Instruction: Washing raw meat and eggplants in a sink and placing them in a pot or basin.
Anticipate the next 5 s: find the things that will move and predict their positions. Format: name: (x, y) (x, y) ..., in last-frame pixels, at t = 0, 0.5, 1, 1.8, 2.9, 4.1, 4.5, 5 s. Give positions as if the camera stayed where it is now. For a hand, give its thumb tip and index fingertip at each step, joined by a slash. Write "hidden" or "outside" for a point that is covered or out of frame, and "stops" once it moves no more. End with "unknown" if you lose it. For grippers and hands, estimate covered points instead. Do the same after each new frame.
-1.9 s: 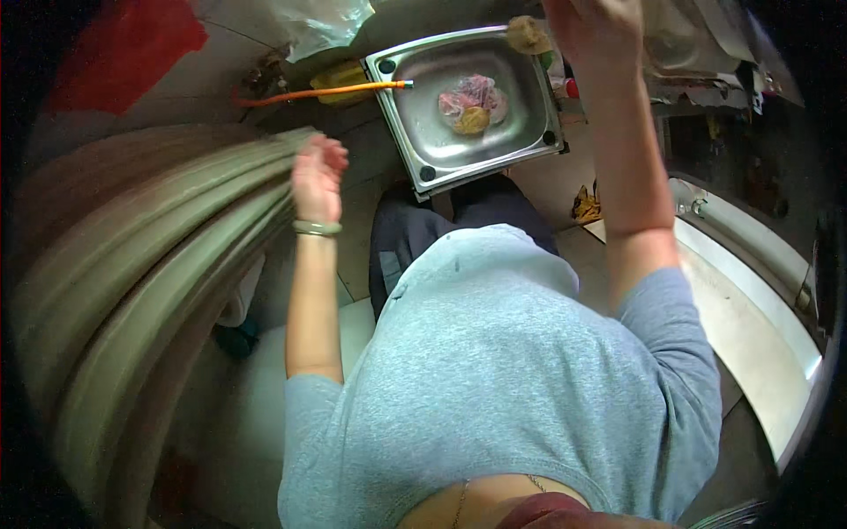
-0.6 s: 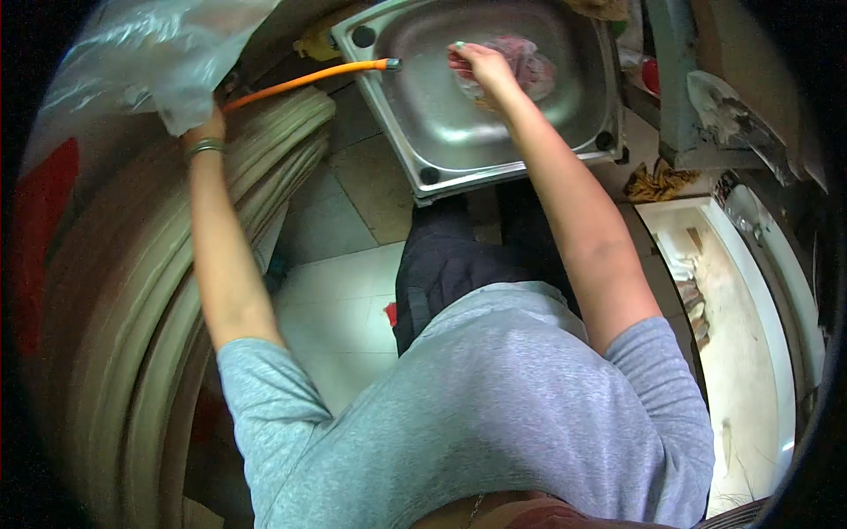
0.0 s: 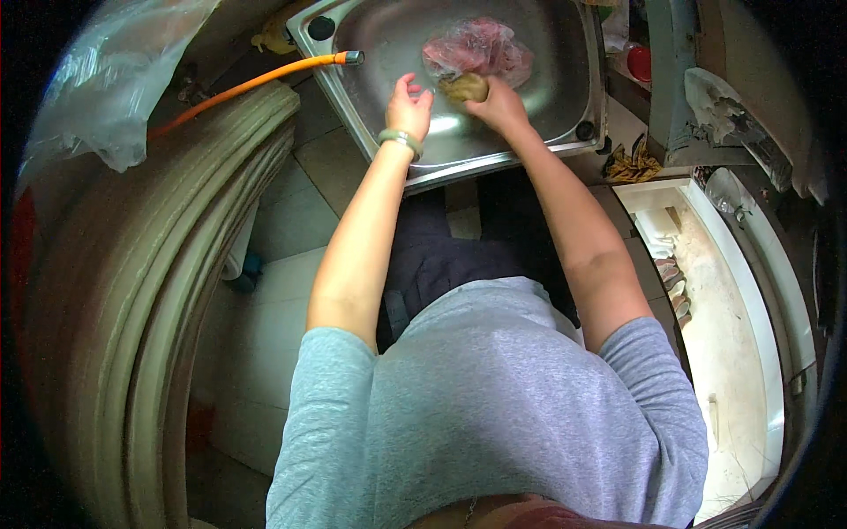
thin clear plastic bag: (476, 50) (479, 53) (511, 88) (526, 90) (517, 201) (324, 20) hidden (155, 101)
round yellowish eggplant piece: (463, 87) (448, 107) stops
bunch of raw meat chunks: (482, 49) (482, 49) (496, 82) (486, 21) stops
metal tap handle: (189, 90) (189, 90) (189, 90) (189, 90) (189, 90) hidden hidden (151, 123)
left hand: (431, 97)/(411, 77) (450, 82)/(447, 82) (558, 132)/(561, 140) (460, 65)/(485, 65) (501, 170)/(501, 160) (129, 140)/(107, 143) (92, 152)/(94, 156) (151, 118)/(137, 125)
right hand: (469, 108)/(483, 87) (494, 76)/(492, 76) (522, 80)/(504, 76) (556, 87)/(537, 82) (526, 97)/(498, 91) (378, 105)/(354, 31) unknown

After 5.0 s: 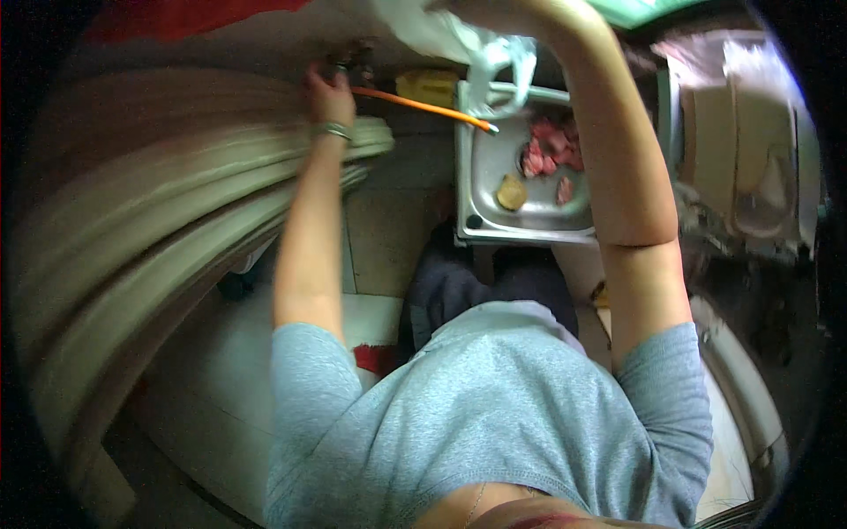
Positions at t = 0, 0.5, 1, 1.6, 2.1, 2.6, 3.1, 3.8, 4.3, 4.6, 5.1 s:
thin clear plastic bag: (492, 69) (509, 44) stops
bunch of raw meat chunks: (551, 145) (551, 145) (551, 145) (551, 145) (551, 145) (551, 145) (537, 138) (541, 145) (533, 146) (532, 152) (533, 155)
metal tap handle: (339, 66) (342, 56) hidden hidden (406, 63) stops
left hand: (352, 62)/(330, 57) (341, 53)/(329, 50) (334, 56)/(323, 45) (512, 153)/(518, 154) (535, 124)/(543, 125) (535, 135)/(534, 132) (543, 133)/(545, 131) (545, 138)/(549, 134) (529, 133)/(536, 137) (536, 138)/(542, 141) (540, 139)/(543, 147)
right hand: outside (538, 131)/(527, 132) (524, 119)/(515, 120) (533, 129)/(524, 136) (550, 136)/(550, 135) (555, 179)/(562, 171) (560, 121)/(536, 125) (548, 129)/(546, 124) (545, 133)/(541, 130) (550, 128)/(538, 128) (553, 126)/(535, 128)

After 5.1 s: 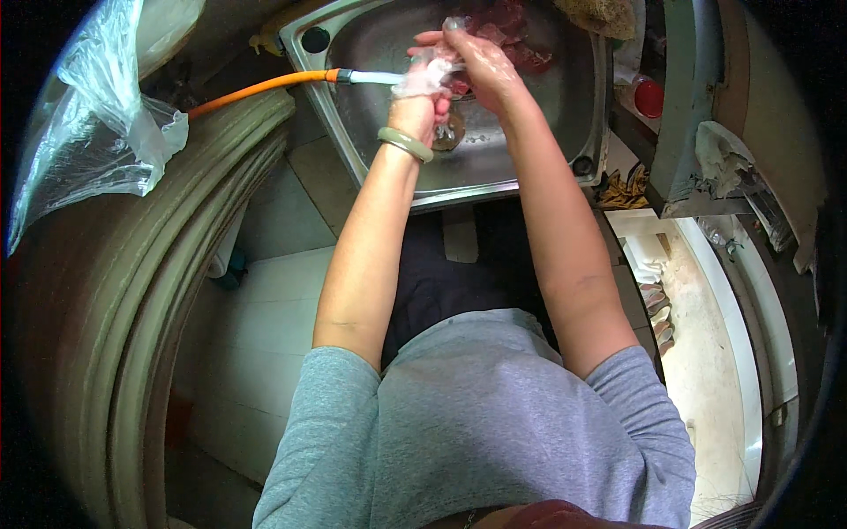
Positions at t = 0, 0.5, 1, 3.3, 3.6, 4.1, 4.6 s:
bunch of raw meat chunks: (442, 74) (443, 82) (446, 81) (446, 95) (460, 103) (463, 83) (456, 103)
left hand: (431, 57)/(444, 64) (427, 56)/(448, 79) (416, 52)/(447, 68) (421, 57)/(447, 58) (433, 60)/(475, 86) (455, 74)/(444, 78) (435, 75)/(449, 90)
right hand: (444, 29)/(421, 41) (431, 54)/(417, 56) (444, 59)/(437, 48) (457, 101)/(452, 76) (454, 62)/(450, 50) (455, 56)/(445, 47) (448, 61)/(440, 47)

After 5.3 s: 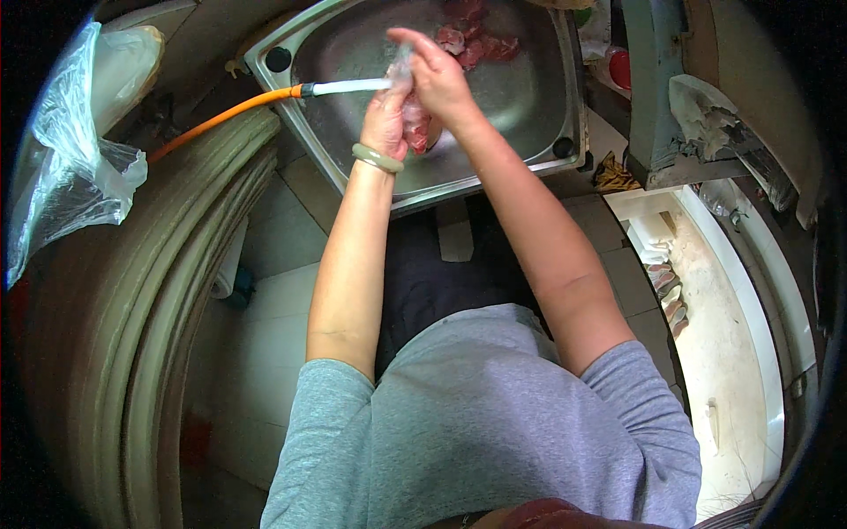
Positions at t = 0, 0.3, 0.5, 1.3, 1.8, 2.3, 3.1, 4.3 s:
bunch of raw meat chunks: (416, 116) (409, 76) (410, 81) (414, 93) (420, 86) (413, 71) (419, 113) (415, 92)
left hand: (399, 70)/(416, 69) (377, 35)/(400, 37) (379, 40)/(402, 44) (404, 71)/(397, 69) (392, 73)/(399, 74) (377, 54)/(406, 58) (369, 70)/(417, 70) (402, 61)/(419, 72)
right hand: (408, 54)/(394, 34) (485, 47)/(485, 29) (495, 55)/(497, 36) (412, 37)/(399, 48) (415, 25)/(406, 45) (426, 114)/(409, 84) (394, 87)/(387, 69) (436, 37)/(440, 27)

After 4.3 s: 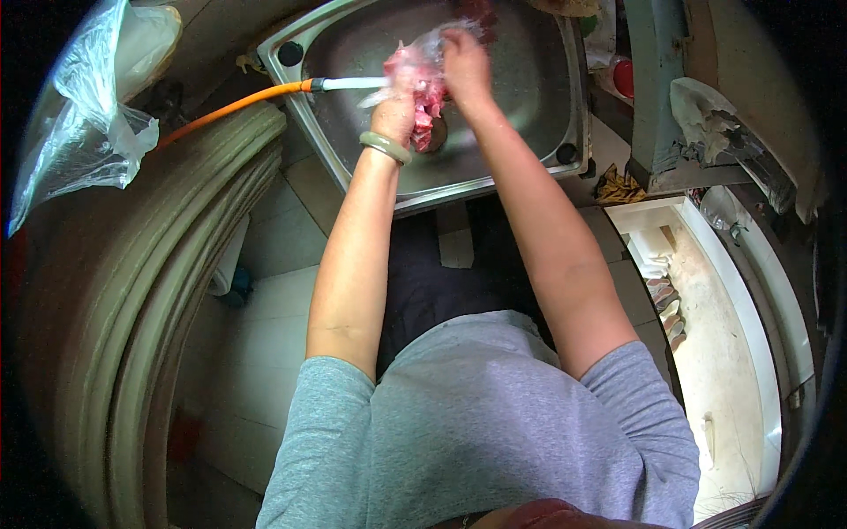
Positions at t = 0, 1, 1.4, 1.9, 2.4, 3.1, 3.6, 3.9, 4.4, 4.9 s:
bunch of raw meat chunks: (422, 93) (415, 92) (390, 71) (407, 91) (414, 113) (398, 122) (390, 77) (394, 67) (404, 81) (390, 82)
left hand: (411, 62)/(426, 73) (394, 56)/(407, 54) (359, 65)/(381, 57) (366, 54)/(397, 51) (368, 76)/(392, 75) (352, 101)/(385, 96) (359, 71)/(381, 65) (368, 59)/(390, 54) (372, 63)/(397, 51) (365, 52)/(387, 54)
right hand: (444, 41)/(448, 32) (404, 58)/(398, 54) (381, 65)/(371, 56) (470, 55)/(477, 38) (456, 74)/(448, 66) (412, 63)/(402, 62) (374, 100)/(375, 73) (380, 79)/(390, 50) (379, 79)/(379, 55) (418, 118)/(408, 98)

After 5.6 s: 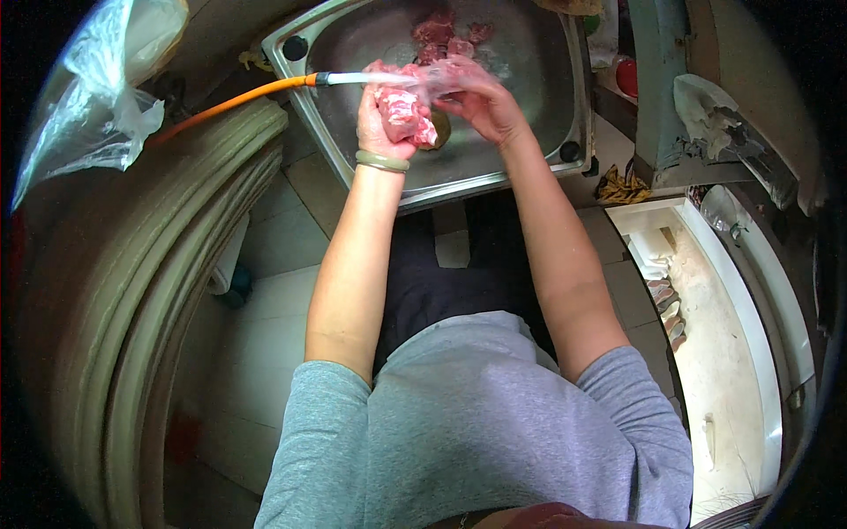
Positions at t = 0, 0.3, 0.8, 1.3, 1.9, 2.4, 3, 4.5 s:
bunch of raw meat chunks: (405, 108) (403, 116) (402, 118) (408, 103) (428, 73) (428, 64) (498, 67) (500, 138)
left hand: (376, 70)/(393, 64) (366, 87)/(398, 81) (366, 90)/(395, 77) (381, 74)/(389, 65) (392, 53)/(396, 46) (402, 49)/(405, 43) (512, 75)/(499, 53) (397, 123)/(452, 100)
right hand: (462, 78)/(453, 59) (431, 37)/(422, 42) (415, 91)/(410, 58) (404, 55)/(394, 63) (464, 39)/(441, 41) (428, 53)/(436, 43) (516, 71)/(501, 71) (438, 143)/(448, 124)

